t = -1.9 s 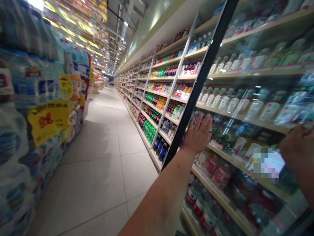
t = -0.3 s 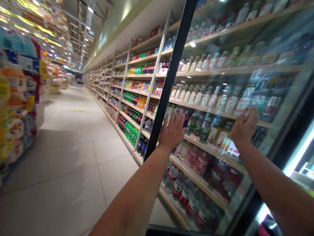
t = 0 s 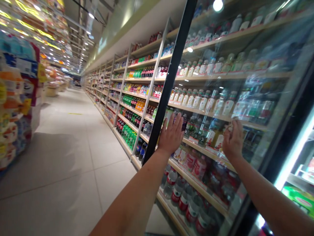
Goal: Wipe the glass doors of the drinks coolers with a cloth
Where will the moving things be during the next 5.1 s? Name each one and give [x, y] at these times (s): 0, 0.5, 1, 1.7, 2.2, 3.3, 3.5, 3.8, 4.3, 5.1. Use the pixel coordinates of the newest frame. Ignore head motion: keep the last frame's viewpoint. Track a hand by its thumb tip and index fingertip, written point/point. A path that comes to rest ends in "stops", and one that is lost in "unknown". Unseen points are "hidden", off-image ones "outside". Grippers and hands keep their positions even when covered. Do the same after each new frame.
small white cloth: [233, 125] [228, 126] [203, 135] [189, 122] [185, 97] [201, 128] [193, 100] [199, 127] [196, 111] [194, 111]
left hand: [183, 131]/[183, 117] [183, 131]/[182, 118] [201, 159]/[209, 150] [190, 138]/[195, 130] [184, 115]/[192, 107] [193, 131]/[201, 129] [190, 115]/[198, 110] [192, 132]/[200, 131] [189, 125]/[199, 122] [189, 124]/[198, 120]
right hand: [228, 128]/[234, 118] [221, 131]/[228, 121] [203, 150]/[211, 137] [221, 148]/[230, 138] stops

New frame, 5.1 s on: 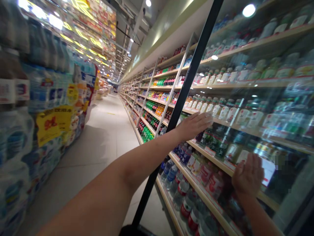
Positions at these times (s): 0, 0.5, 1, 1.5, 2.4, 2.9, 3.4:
small white cloth: [208, 119] [208, 126] [211, 137] [200, 143] [211, 144] [211, 140] [216, 129]
left hand: [201, 131]/[211, 128] [202, 137]/[212, 132] [201, 144]/[214, 139] [196, 138]/[202, 126] [196, 138]/[199, 125] stops
right hand: [239, 164]/[251, 154] [239, 164]/[251, 154] [200, 155]/[197, 146] [194, 152]/[191, 147] [211, 153]/[208, 146] [214, 149]/[208, 139] [217, 141]/[213, 132]

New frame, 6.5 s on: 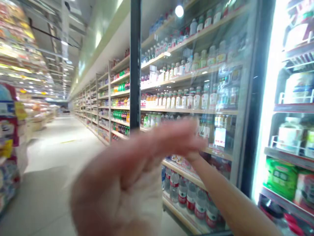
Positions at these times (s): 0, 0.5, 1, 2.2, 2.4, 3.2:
small white cloth: hidden [176, 133] [177, 132] [172, 112] [168, 120] [171, 124]
right hand: [180, 141]/[174, 134] [180, 141]/[174, 134] [180, 140]/[174, 134] [174, 120]/[169, 112] [171, 125]/[166, 119] [175, 129]/[169, 123]

